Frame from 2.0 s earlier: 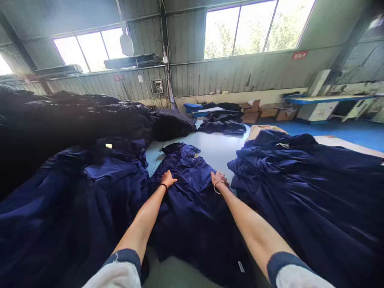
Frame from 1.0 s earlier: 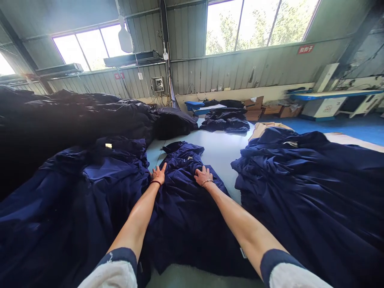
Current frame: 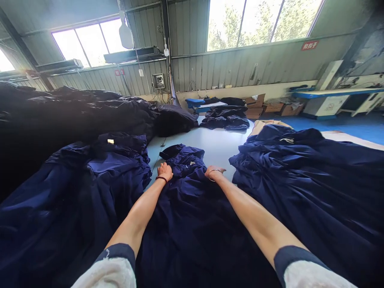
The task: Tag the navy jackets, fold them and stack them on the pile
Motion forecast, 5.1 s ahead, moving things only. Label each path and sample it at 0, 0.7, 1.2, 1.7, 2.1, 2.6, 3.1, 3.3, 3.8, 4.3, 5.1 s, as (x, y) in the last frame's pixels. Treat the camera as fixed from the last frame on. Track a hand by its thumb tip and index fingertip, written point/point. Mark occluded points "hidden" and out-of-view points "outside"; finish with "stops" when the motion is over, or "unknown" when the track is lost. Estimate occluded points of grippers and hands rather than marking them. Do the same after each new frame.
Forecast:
navy jacket: (192, 224) (193, 222) (193, 220) (193, 219) (193, 220) (192, 216) (193, 214) stops
left hand: (173, 174)/(170, 170) (186, 177)/(186, 169) (193, 174)/(192, 171) (191, 172)/(190, 167) (190, 173)/(190, 168) (190, 171)/(191, 171) (189, 169)/(191, 167) (189, 167)/(191, 166) (188, 167)/(191, 168) (187, 168)/(188, 167) (191, 167)/(191, 169)
right hand: (204, 172)/(206, 170) (198, 174)/(197, 169) (195, 166)/(192, 167) (196, 171)/(197, 168) (196, 172)/(196, 170) (197, 169)/(197, 170) (197, 168)/(196, 168) stops

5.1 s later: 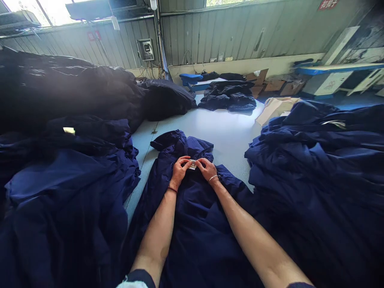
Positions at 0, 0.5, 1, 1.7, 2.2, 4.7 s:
navy jacket: (194, 222) (194, 223) (194, 223) (195, 223) (195, 222) (196, 263)
right hand: (197, 161)/(195, 164) (198, 160)/(197, 164) (198, 160)/(197, 164) (198, 159)/(197, 164) (200, 159)/(198, 162) (199, 187)/(204, 188)

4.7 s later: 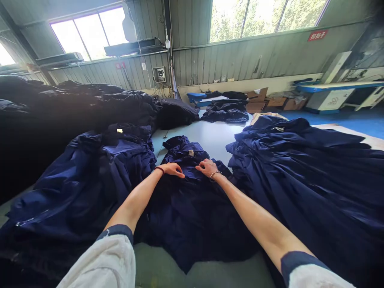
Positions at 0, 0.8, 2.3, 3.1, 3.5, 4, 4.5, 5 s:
navy jacket: (192, 210) (195, 206) (196, 203) (192, 201) (192, 199) (193, 199) (192, 201) (194, 204)
left hand: (182, 173)/(179, 172) (170, 167)/(170, 163) (174, 165)/(172, 162) (175, 167)/(172, 162) (175, 162)/(177, 151) (178, 164)/(182, 160) (177, 161)/(179, 158) (173, 158)/(176, 149)
right hand: (196, 167)/(199, 169) (206, 164)/(204, 159) (212, 150)/(217, 156) (205, 163)/(207, 154) (207, 163)/(205, 160) (202, 166)/(202, 160) (208, 166)/(202, 162) (210, 158)/(204, 153)

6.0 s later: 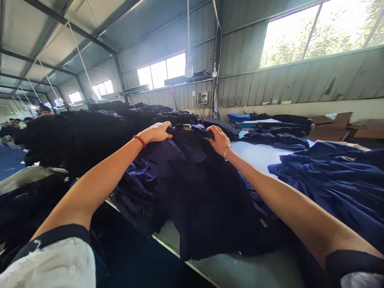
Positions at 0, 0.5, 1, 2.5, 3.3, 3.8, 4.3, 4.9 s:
navy jacket: (201, 188) (159, 170) (153, 169) (169, 175) (169, 178) (161, 178) (153, 169) (153, 169)
navy jacket: hidden (214, 170) (214, 170) (214, 170) (214, 170) (214, 170) (214, 170) (224, 210)
left hand: (172, 136)/(172, 128) (138, 117)/(140, 109) (140, 104)/(139, 108) (160, 141)/(160, 137) (157, 138)/(157, 139) (177, 140)/(178, 141) unknown
right hand: (206, 138)/(205, 131) (171, 123)/(173, 117) (158, 121)/(164, 115) (176, 148)/(179, 141) unknown

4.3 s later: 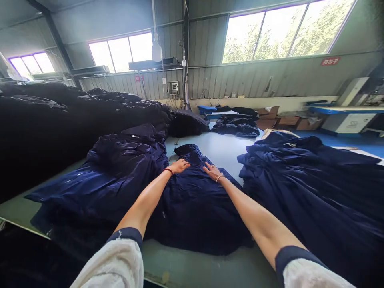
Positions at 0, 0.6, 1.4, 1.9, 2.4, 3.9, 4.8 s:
navy jacket: (195, 204) (204, 207) (203, 199) (203, 194) (203, 193) (205, 200) (205, 201)
right hand: (203, 167)/(205, 163) (210, 179)/(211, 174) (219, 166)/(217, 166) (204, 167)/(203, 169) (199, 163)/(197, 162) (209, 166)/(208, 162) (209, 168)/(208, 165)

